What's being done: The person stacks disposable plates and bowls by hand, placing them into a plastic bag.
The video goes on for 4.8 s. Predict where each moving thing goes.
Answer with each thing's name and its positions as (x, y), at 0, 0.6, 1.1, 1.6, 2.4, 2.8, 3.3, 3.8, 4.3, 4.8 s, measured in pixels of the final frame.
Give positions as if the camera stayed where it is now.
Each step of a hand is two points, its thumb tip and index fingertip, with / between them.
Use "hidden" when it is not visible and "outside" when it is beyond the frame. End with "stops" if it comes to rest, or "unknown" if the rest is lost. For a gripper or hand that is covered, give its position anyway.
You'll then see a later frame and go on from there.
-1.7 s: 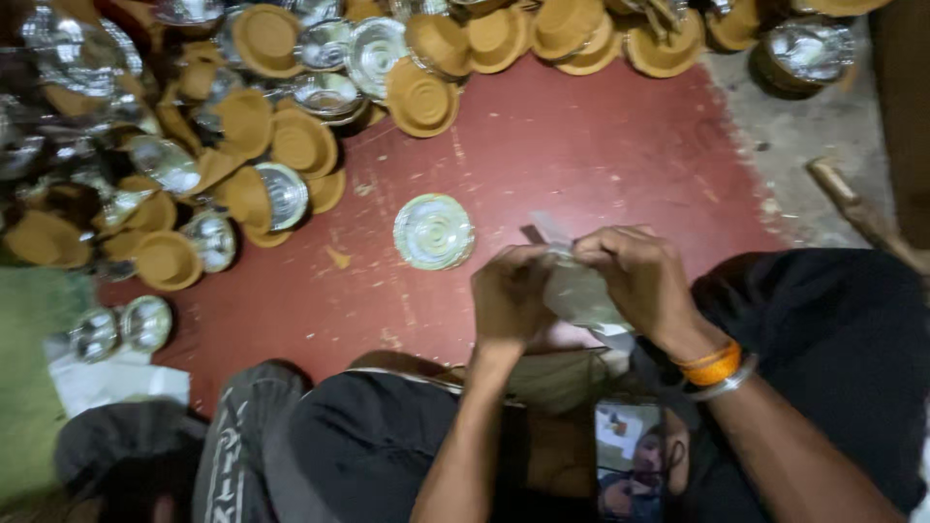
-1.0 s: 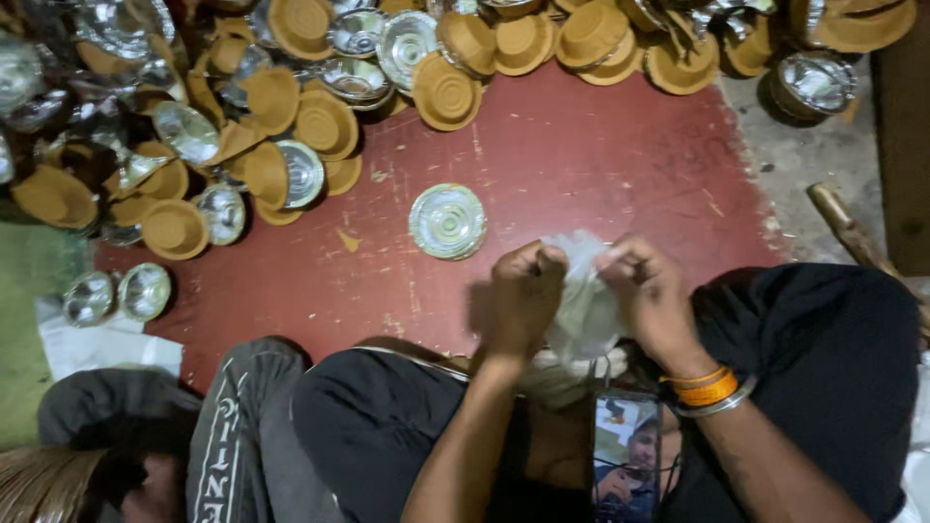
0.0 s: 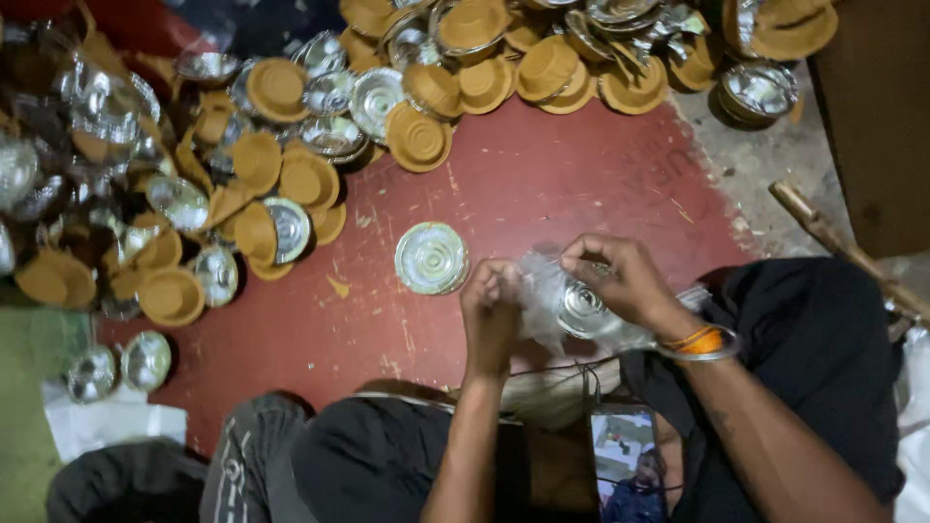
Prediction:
stack of foil-lined paper bowls: (586, 305) (586, 305) (527, 259) (551, 262) (565, 317) (569, 324) (563, 318) (564, 315) (558, 293) (560, 300)
clear plastic bag: (549, 298) (584, 268) (540, 266) (553, 271) (563, 310) (567, 310) (559, 310) (560, 301) (556, 286) (555, 286)
left hand: (514, 271)/(520, 276) (562, 273)/(570, 283) (490, 255)/(501, 236) (539, 285)/(511, 291) (554, 287)/(549, 281) (547, 269)/(543, 280) (547, 283)/(553, 286) (542, 263)/(540, 268) (545, 255)/(537, 263) (516, 258)/(518, 264)
right hand: (559, 263)/(561, 266) (601, 258)/(599, 208) (599, 255)/(578, 215) (599, 293)/(599, 279) (558, 314)/(542, 301) (579, 273)/(567, 266) (545, 309)/(549, 275) (557, 297)/(556, 282) (562, 274)/(555, 259) (575, 255)/(571, 249)

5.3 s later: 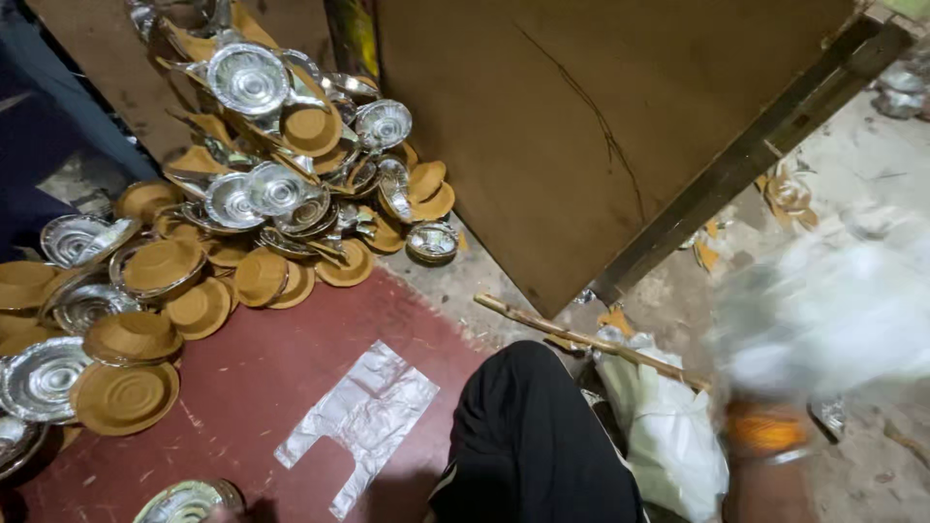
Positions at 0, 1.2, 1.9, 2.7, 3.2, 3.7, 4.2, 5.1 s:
stack of foil-lined paper bowls: (186, 506) (288, 483) (246, 512) (249, 512) (256, 513) (256, 515) (262, 514) (248, 519)
right hand: (717, 298)/(715, 307) (304, 463)/(301, 434) (317, 477)/(306, 477) (327, 480)/(291, 481) (341, 477)/(306, 481) (339, 488)/(306, 485) (342, 479)/(297, 475) (355, 520)/(348, 508)

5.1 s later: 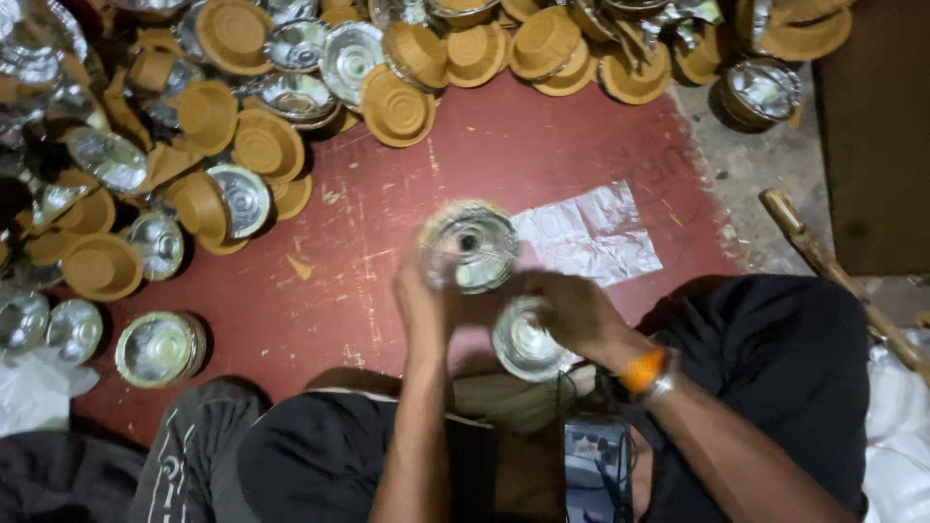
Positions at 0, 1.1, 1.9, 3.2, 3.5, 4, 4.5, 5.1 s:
clear plastic bag: (589, 235) (565, 214) (531, 277) (522, 292) (529, 268) (543, 269) (559, 302) (549, 303)
stack of foil-lined paper bowls: (469, 247) (443, 236) stops
stack of foil-lined paper bowls: (533, 338) (539, 341) (539, 341) (539, 341) (515, 263) (539, 268) (565, 324) (551, 320)
left hand: (462, 248)/(448, 219) (504, 263)/(507, 249) (515, 256)/(522, 256) (498, 276)/(515, 270) (469, 248)/(485, 238) (520, 274)/(505, 278) (541, 271)/(540, 275) (535, 266)/(528, 271)
right hand: (538, 307)/(538, 293) (575, 238)/(574, 235) (553, 258)/(552, 253) (533, 304)/(529, 266) (570, 266)/(552, 231) (582, 278)/(581, 257) (562, 253)/(556, 253) (540, 308)/(548, 291)

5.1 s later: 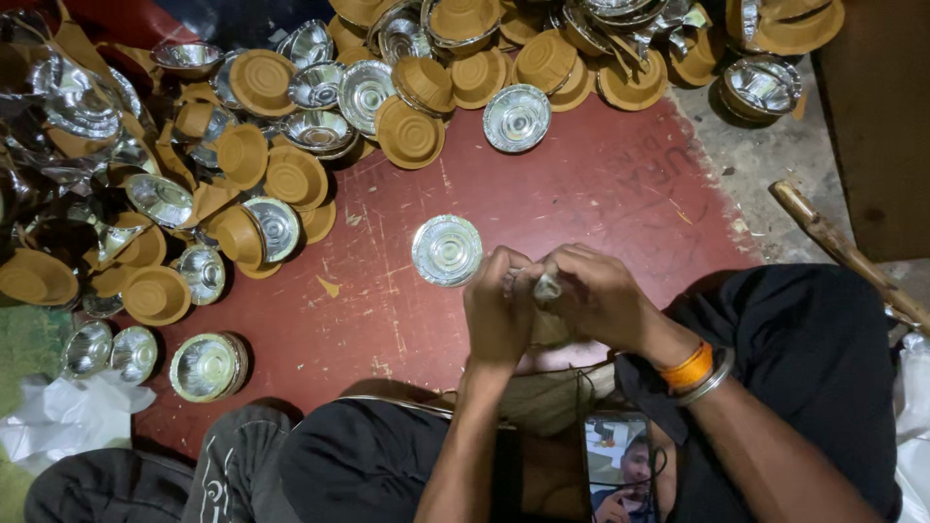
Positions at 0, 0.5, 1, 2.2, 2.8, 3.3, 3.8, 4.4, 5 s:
clear plastic bag: (549, 301) (538, 279) (568, 308) hidden hidden hidden hidden hidden hidden
stack of foil-lined paper bowls: (446, 250) (446, 250) (446, 250) (446, 250) (446, 250) (562, 253) (515, 251) (524, 261) (526, 264)
stack of foil-lined paper bowls: (552, 317) (540, 277) (569, 317) hidden hidden hidden hidden hidden hidden
left hand: (535, 267)/(529, 273) (505, 258)/(507, 267) (547, 274)/(541, 278) (498, 240)/(489, 236) (459, 247)/(439, 253) (548, 296)/(541, 228) (508, 292)/(478, 228) (517, 274)/(476, 229) (512, 275)/(481, 233)
right hand: (544, 307)/(551, 290) (577, 291)/(564, 295) (564, 262)/(555, 252) outside (727, 230)/(723, 214) (594, 232)/(593, 213) (593, 256)/(583, 252) (586, 267)/(577, 267) (591, 272)/(568, 247)

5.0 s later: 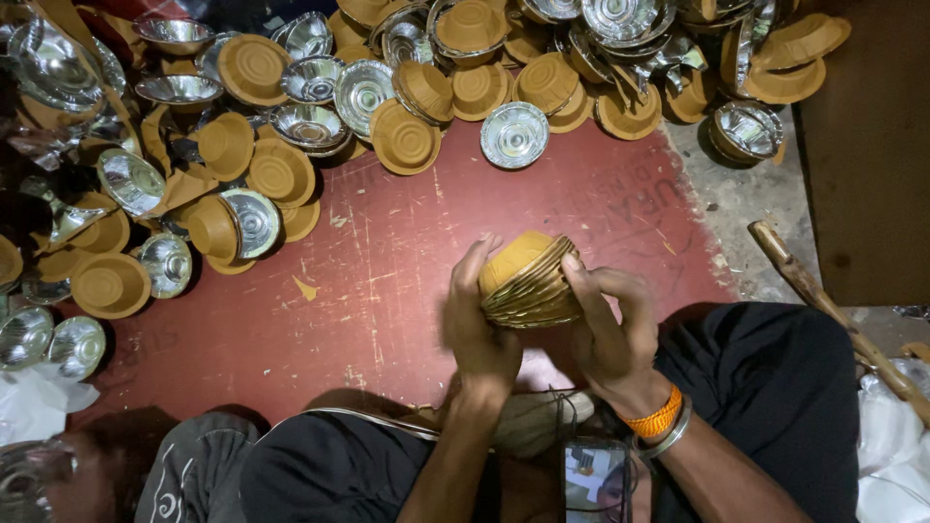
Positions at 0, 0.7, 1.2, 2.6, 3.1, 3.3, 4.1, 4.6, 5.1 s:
stack of foil-lined paper bowls: (530, 280) (529, 279) (656, 217) (608, 199) (562, 307) (568, 302) stops
brown paper bowl: (404, 138) (404, 138) (404, 138) (467, 220) (456, 240) stops
bunch of white plastic bags: hidden hidden hidden hidden outside outside outside (597, 323) (605, 315)
left hand: (509, 290)/(486, 242) (510, 289)/(486, 241) (536, 248)/(537, 217) (480, 212)/(448, 178) (484, 277)/(499, 286) (495, 283)/(499, 284) (559, 318)/(563, 308) (531, 293)/(545, 277) (551, 325)/(558, 320)
right hand: (591, 296)/(574, 268) (587, 296)/(571, 257) (664, 219)/(674, 206) (622, 200)/(633, 178) (557, 286)/(556, 258) (588, 308)/(589, 270) outside (610, 297)/(606, 273) (626, 285)/(615, 277)

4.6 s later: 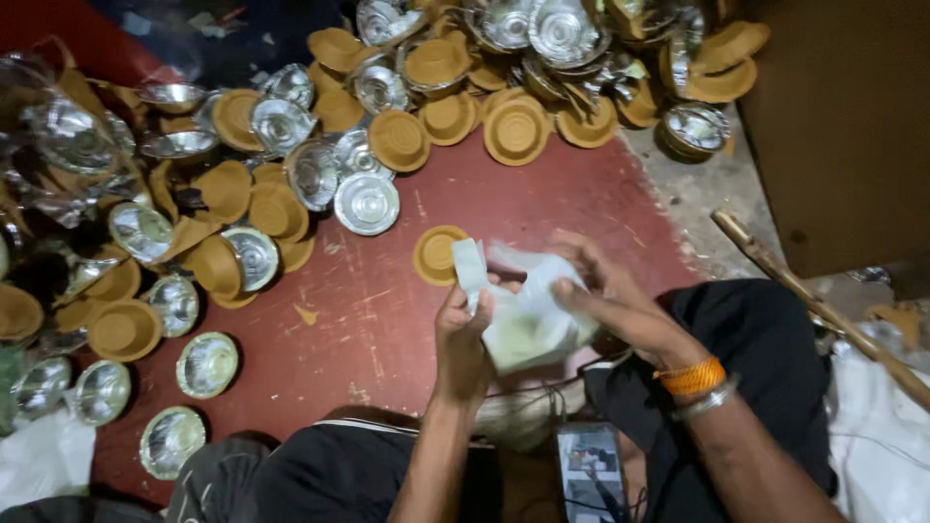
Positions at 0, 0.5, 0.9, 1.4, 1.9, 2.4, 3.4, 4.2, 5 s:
stack of foil-lined paper bowls: (536, 303) (536, 303) (536, 303) (536, 303) (536, 303) (536, 303) (536, 303) (536, 303) (482, 284)
bunch of white plastic bags: (526, 308) (543, 302) (523, 338) (534, 316) (826, 399) stops
clear plastic bag: hidden hidden hidden (483, 341) (520, 325) (511, 337) (509, 346) (500, 363) (497, 287)
left hand: (486, 297)/(499, 281) (516, 324)/(522, 319) (503, 316)/(497, 335) (465, 304)/(477, 310) (498, 321)/(500, 310) (498, 323)/(480, 348) (485, 304)/(491, 309) (460, 286)/(475, 299) (443, 278)/(462, 268)
right hand: (558, 288)/(551, 268) (577, 275)/(569, 271) (552, 296)/(531, 304) (584, 278)/(579, 276) (709, 345)/(714, 334) (542, 355)/(542, 318) (712, 346)/(738, 309) (519, 350)/(511, 354) (535, 288)/(518, 254)

